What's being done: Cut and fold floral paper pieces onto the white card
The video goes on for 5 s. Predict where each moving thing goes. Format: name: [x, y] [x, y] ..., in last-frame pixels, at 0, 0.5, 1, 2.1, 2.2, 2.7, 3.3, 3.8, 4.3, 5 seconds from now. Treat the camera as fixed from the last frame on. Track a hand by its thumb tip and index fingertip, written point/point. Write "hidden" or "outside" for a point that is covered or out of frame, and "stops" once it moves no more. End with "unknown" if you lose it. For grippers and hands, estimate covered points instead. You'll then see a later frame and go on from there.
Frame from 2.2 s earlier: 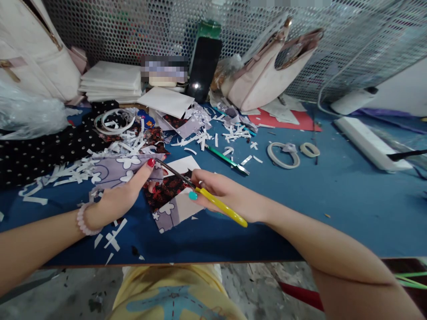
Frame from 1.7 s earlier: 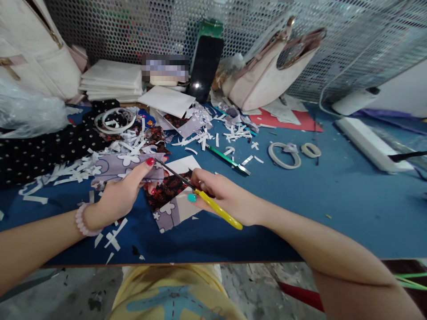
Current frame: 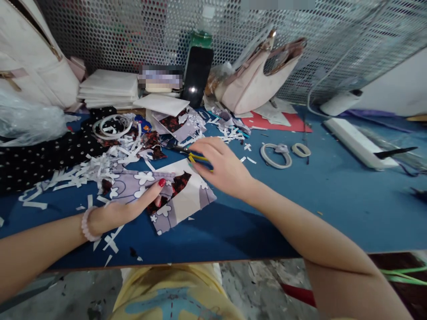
purple floral paper piece: [133, 186] [139, 203] [146, 220] [170, 202] [170, 202] [172, 197] [172, 198] [171, 206] [167, 211] [165, 218]
left hand: [140, 181]/[155, 187] [160, 191]/[168, 189] [160, 203]/[173, 203] [170, 192]/[168, 197] [170, 191]/[169, 195] [173, 191]/[171, 191] [167, 193]/[171, 195] [173, 195]/[169, 203] [165, 195]/[162, 209] [165, 197]/[163, 211]
right hand: [193, 162]/[186, 154] [184, 186]/[178, 189] [184, 200]/[179, 204] [180, 187]/[175, 193] [180, 189]/[174, 194] [174, 196]/[169, 196] [178, 188]/[181, 199] [179, 188]/[184, 193] [179, 192]/[184, 194] [183, 192]/[176, 198]

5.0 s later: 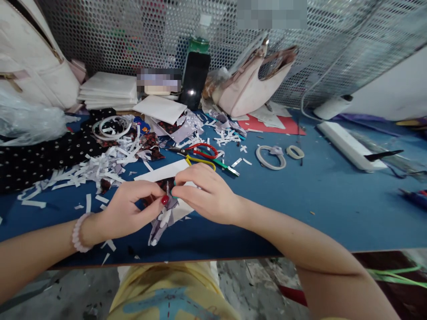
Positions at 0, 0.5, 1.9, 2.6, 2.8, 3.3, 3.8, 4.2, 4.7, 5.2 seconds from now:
purple floral paper piece: [161, 216] [163, 214] [169, 209] [169, 208] [168, 210] [162, 216] [161, 216] [160, 216] [166, 206] [176, 202]
left hand: [162, 196]/[161, 209] [162, 197]/[163, 207] [167, 203]/[168, 207] [158, 194]/[163, 201] [162, 196]/[166, 200] [165, 199]/[168, 206] [165, 199]/[167, 202] [164, 195]/[165, 204] [166, 201]/[159, 208] [163, 188]/[163, 196]
right hand: [179, 191]/[173, 197] [184, 181]/[179, 191] [182, 202]/[185, 211] [183, 200]/[190, 210] [182, 202]/[189, 212] [179, 207]/[187, 215] [178, 207]/[187, 214] [177, 209]/[187, 217] [178, 191]/[175, 189] [177, 190]/[174, 191]

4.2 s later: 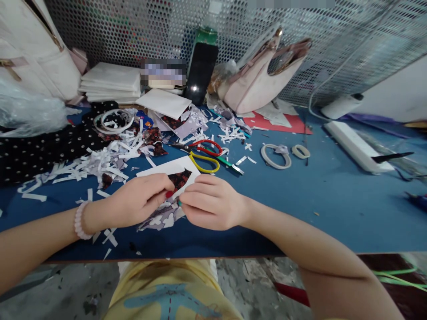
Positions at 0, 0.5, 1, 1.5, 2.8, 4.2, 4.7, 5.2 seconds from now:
scissors with yellow and red handles: [198, 153] [198, 153] [198, 153] [198, 153] [198, 153] [197, 151] [203, 152] [198, 174]
purple floral paper piece: [163, 213] [170, 202] [180, 199] [181, 197] [179, 200] [167, 179] [167, 174] [159, 168]
left hand: [167, 192]/[168, 200] [169, 197]/[162, 205] [166, 185]/[166, 193] [163, 186]/[160, 197] [172, 189]/[171, 190] [166, 169]/[160, 172] [162, 167]/[159, 162] [159, 163]/[160, 160]
right hand: [181, 206]/[191, 214] [182, 187]/[180, 186] [181, 187]/[178, 187] [185, 183]/[185, 185] [180, 186]/[177, 186] [202, 156]/[197, 157] [213, 154]/[210, 149] [200, 181]/[199, 176]

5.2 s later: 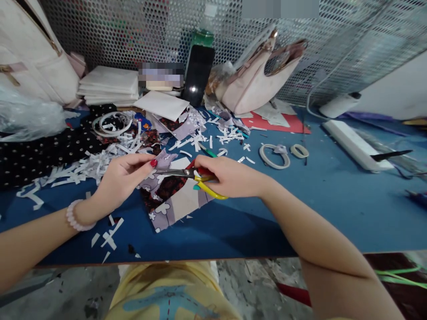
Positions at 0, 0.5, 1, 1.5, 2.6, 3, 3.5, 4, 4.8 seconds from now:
purple floral paper piece: [157, 171] [156, 170] [155, 169] [155, 171] [153, 168] [152, 167] [156, 168] [156, 165] [149, 168]
left hand: [157, 165]/[158, 163] [154, 165]/[156, 159] [152, 163]/[154, 158] [153, 163]/[155, 162] [151, 164]/[153, 156] [150, 163]/[152, 155] [149, 162]/[152, 155] [153, 163]/[154, 162] [147, 162]/[154, 155]
right hand: [199, 183]/[197, 178] [197, 176]/[199, 173] [197, 175]/[199, 173] [194, 178]/[198, 175] [191, 177]/[197, 177] stops

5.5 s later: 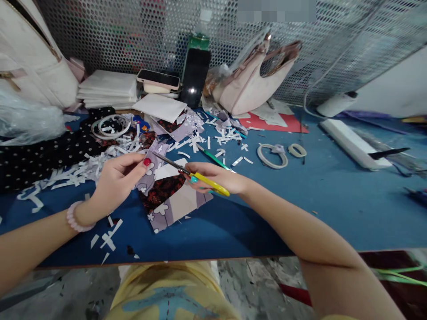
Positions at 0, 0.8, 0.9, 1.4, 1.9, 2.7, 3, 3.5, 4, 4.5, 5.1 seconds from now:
scissors with yellow and red handles: [193, 175] [193, 176] [192, 176] [191, 177] [191, 176] [186, 183] [201, 156] [191, 177] [191, 176] [190, 177] [190, 179]
purple floral paper piece: [151, 166] [150, 168] [150, 168] [149, 168] [151, 167] [154, 174] [165, 187] [153, 170] [152, 166] stops
left hand: [145, 165]/[148, 170] [147, 165]/[149, 169] [146, 165]/[149, 169] [146, 166]/[150, 170] [146, 164]/[146, 175] [150, 170]/[150, 180] [162, 181]/[160, 191] [150, 165]/[154, 166] [147, 164]/[153, 164] [146, 165]/[150, 171] [151, 165]/[148, 178]
right hand: [187, 186]/[190, 182] [187, 181]/[197, 178] [187, 181]/[197, 178] [185, 183]/[194, 181] [189, 182]/[193, 182] [181, 185]/[188, 182] [193, 160]/[198, 166] [185, 182]/[193, 181] [187, 181]/[194, 180] [185, 183]/[194, 181] [182, 188]/[190, 184]

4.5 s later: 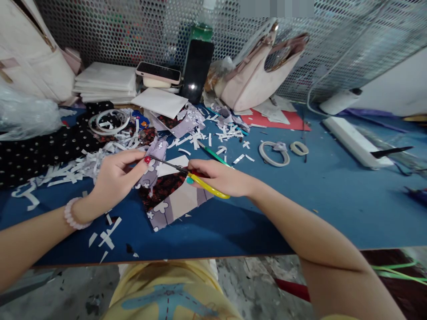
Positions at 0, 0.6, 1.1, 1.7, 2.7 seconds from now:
scissors with yellow and red handles: [191, 175] [191, 177] [185, 182] [199, 166] [194, 174]
purple floral paper piece: [151, 164] [151, 163] [161, 182] [154, 175] [154, 163]
left hand: [145, 162]/[149, 168] [151, 163]/[147, 175] [156, 175]/[153, 187] [156, 166]/[160, 168] [150, 164]/[150, 173]
right hand: [185, 181]/[194, 179] [183, 186]/[191, 182] [179, 189]/[189, 184] [187, 174]/[198, 172] [187, 182]/[195, 181]

